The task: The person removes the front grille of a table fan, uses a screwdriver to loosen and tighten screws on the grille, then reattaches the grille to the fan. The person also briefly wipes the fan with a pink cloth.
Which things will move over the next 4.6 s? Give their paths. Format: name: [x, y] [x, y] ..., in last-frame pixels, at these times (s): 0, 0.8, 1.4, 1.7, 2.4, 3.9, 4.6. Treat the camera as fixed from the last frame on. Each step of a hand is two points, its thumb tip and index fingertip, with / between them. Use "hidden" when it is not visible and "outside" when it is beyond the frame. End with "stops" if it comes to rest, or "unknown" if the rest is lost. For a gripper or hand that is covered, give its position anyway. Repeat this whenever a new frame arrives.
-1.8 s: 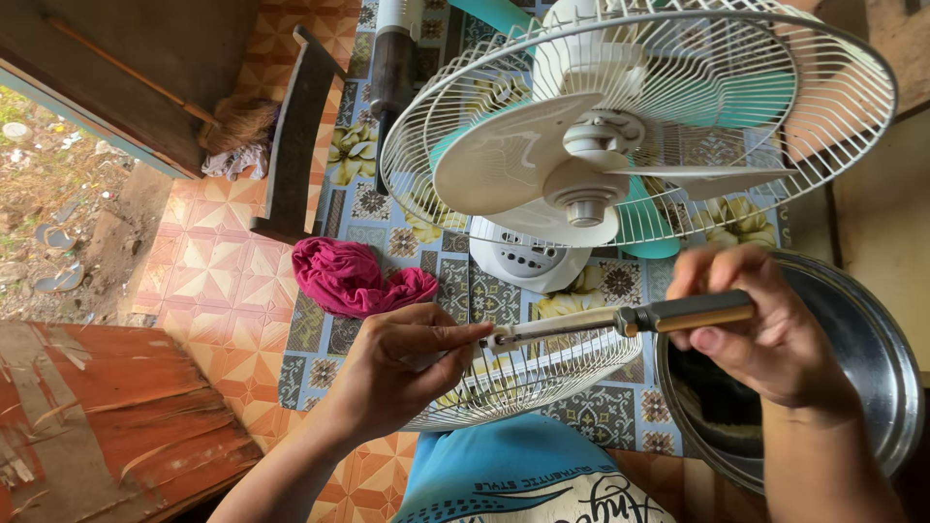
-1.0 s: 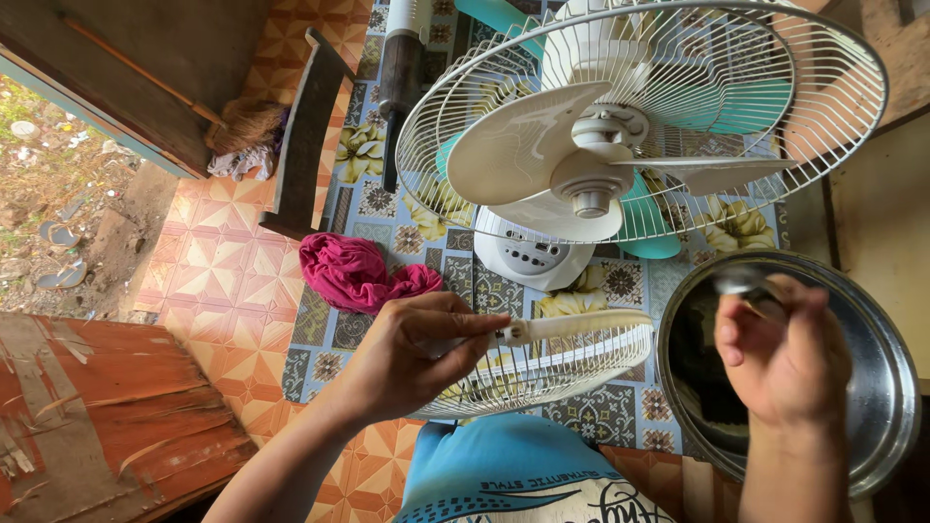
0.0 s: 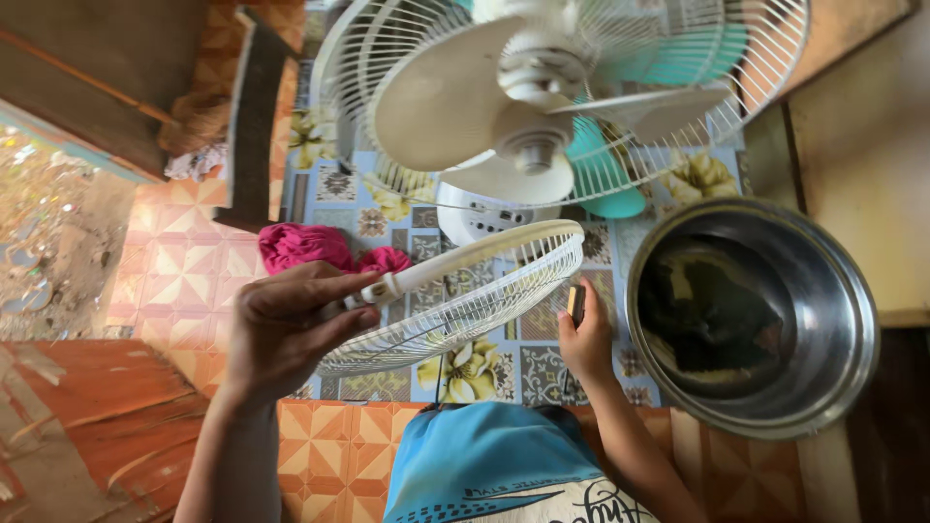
white wire front fan grille: [453, 305] [519, 331] [512, 306] [557, 239] [574, 101] [568, 94] [574, 98]
screwdriver with yellow and black handle: [575, 301] [544, 331] stops
left hand: [373, 317]/[372, 276] [459, 345]/[446, 253] [368, 343]/[381, 327] [363, 270]/[364, 257] [333, 130]/[347, 137] [326, 113]/[331, 124] [327, 115]/[330, 122]
right hand: [556, 297]/[581, 257] [644, 266]/[616, 262] [662, 238]/[644, 227] [774, 198]/[754, 185] [847, 61]/[817, 62] [831, 71]/[809, 70] [851, 67]/[812, 59]

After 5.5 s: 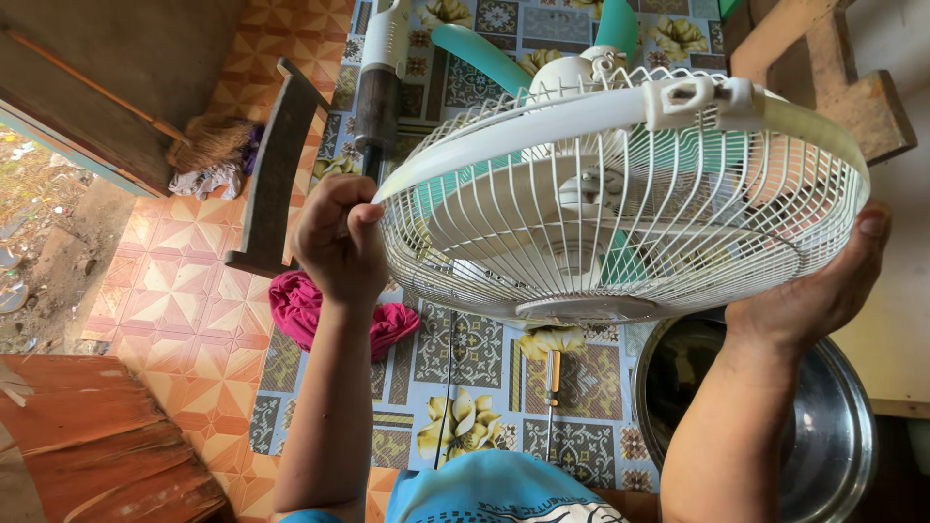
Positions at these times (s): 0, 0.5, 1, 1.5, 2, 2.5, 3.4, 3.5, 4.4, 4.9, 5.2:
white wire front fan grille: [613, 208] [603, 216] [567, 218] [566, 220] [587, 211] [614, 196] [607, 199] [604, 197] [604, 246] stops
screwdriver with yellow and black handle: [552, 400] [552, 400] [552, 400] [552, 400] [552, 400] [552, 400] [552, 400] [552, 400] [552, 400] [558, 382] [651, 429]
left hand: [372, 195]/[372, 199] [380, 214]/[381, 203] [362, 212]/[370, 206] [337, 222]/[359, 211] [311, 227]/[355, 191] [362, 277]/[378, 248] [426, 292]/[408, 250] [419, 292]/[406, 247] [462, 277]/[428, 231] [478, 234]/[459, 204] [499, 161]/[495, 114]
right hand: [881, 232]/[831, 201] [865, 228]/[816, 200] [830, 214]/[789, 198] [862, 234]/[801, 222] [892, 271]/[842, 224] [652, 340]/[646, 319] [656, 290]/[601, 257] [657, 289]/[598, 257] [588, 404]/[541, 375] [547, 383]/[534, 368] [661, 445]/[664, 414]

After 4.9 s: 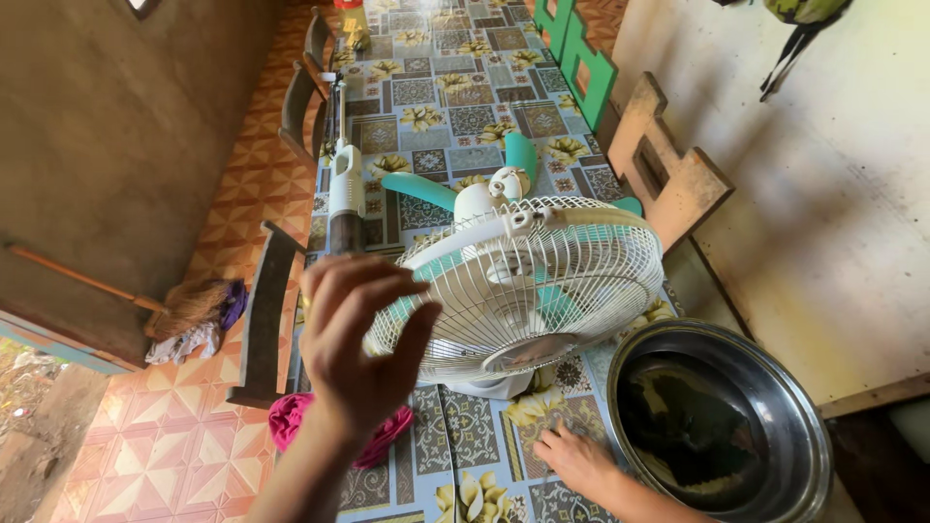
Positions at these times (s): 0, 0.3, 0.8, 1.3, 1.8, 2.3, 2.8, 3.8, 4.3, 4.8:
screwdriver with yellow and black handle: [552, 443] [628, 448] [685, 227] [649, 214] [639, 215] [637, 214] [636, 211] [696, 268] [569, 483] [579, 445]
pink cloth: [312, 426] [312, 426] [312, 426] [312, 426] [312, 426] [312, 426] [312, 426] [312, 426] [312, 426] [335, 427]
left hand: [438, 301]/[420, 282] [441, 251]/[431, 223] [523, 243]/[517, 212] [522, 252]/[517, 227] [517, 254]/[513, 232] [517, 254]/[515, 232] [517, 255]/[512, 235] [486, 267]/[471, 208] [294, 415]/[293, 392] [369, 463]/[347, 406]
right hand: [546, 453]/[531, 442] [655, 475]/[647, 443] [697, 249]/[689, 213] [660, 236]/[645, 213] [649, 238]/[635, 211] [648, 238]/[636, 211] [646, 238]/[632, 206] [716, 288]/[703, 253] [553, 494]/[562, 480] [566, 446]/[584, 429]

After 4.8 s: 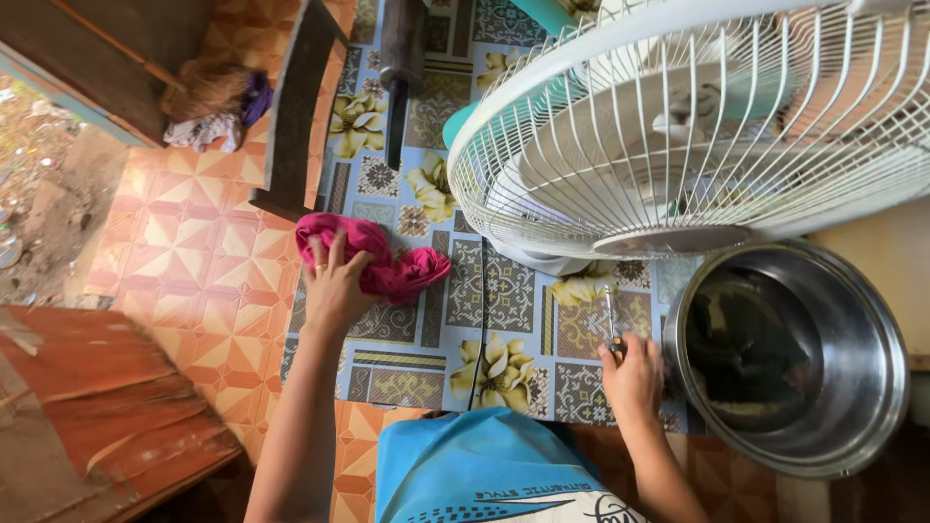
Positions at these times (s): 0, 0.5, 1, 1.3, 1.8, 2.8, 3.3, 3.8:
pink cloth: [366, 259] [510, 333] [563, 349] [493, 387] [587, 402] [571, 363] stops
black power cord: [482, 327] [482, 327] [469, 341] [463, 348] [440, 352] [386, 363] [319, 204] [429, 50]
left hand: [393, 299]/[378, 239] [514, 390]/[510, 332] [456, 372]/[448, 373] [437, 308]/[412, 295] [579, 187]/[570, 150] [395, 269]/[390, 250] [382, 179]/[392, 174] outside
right hand: [596, 333]/[621, 322] [519, 343]/[515, 289] [518, 363]/[544, 323] [475, 402]/[472, 374] [577, 387]/[586, 354] [452, 410]/[447, 379] [870, 319]/[849, 284] unknown

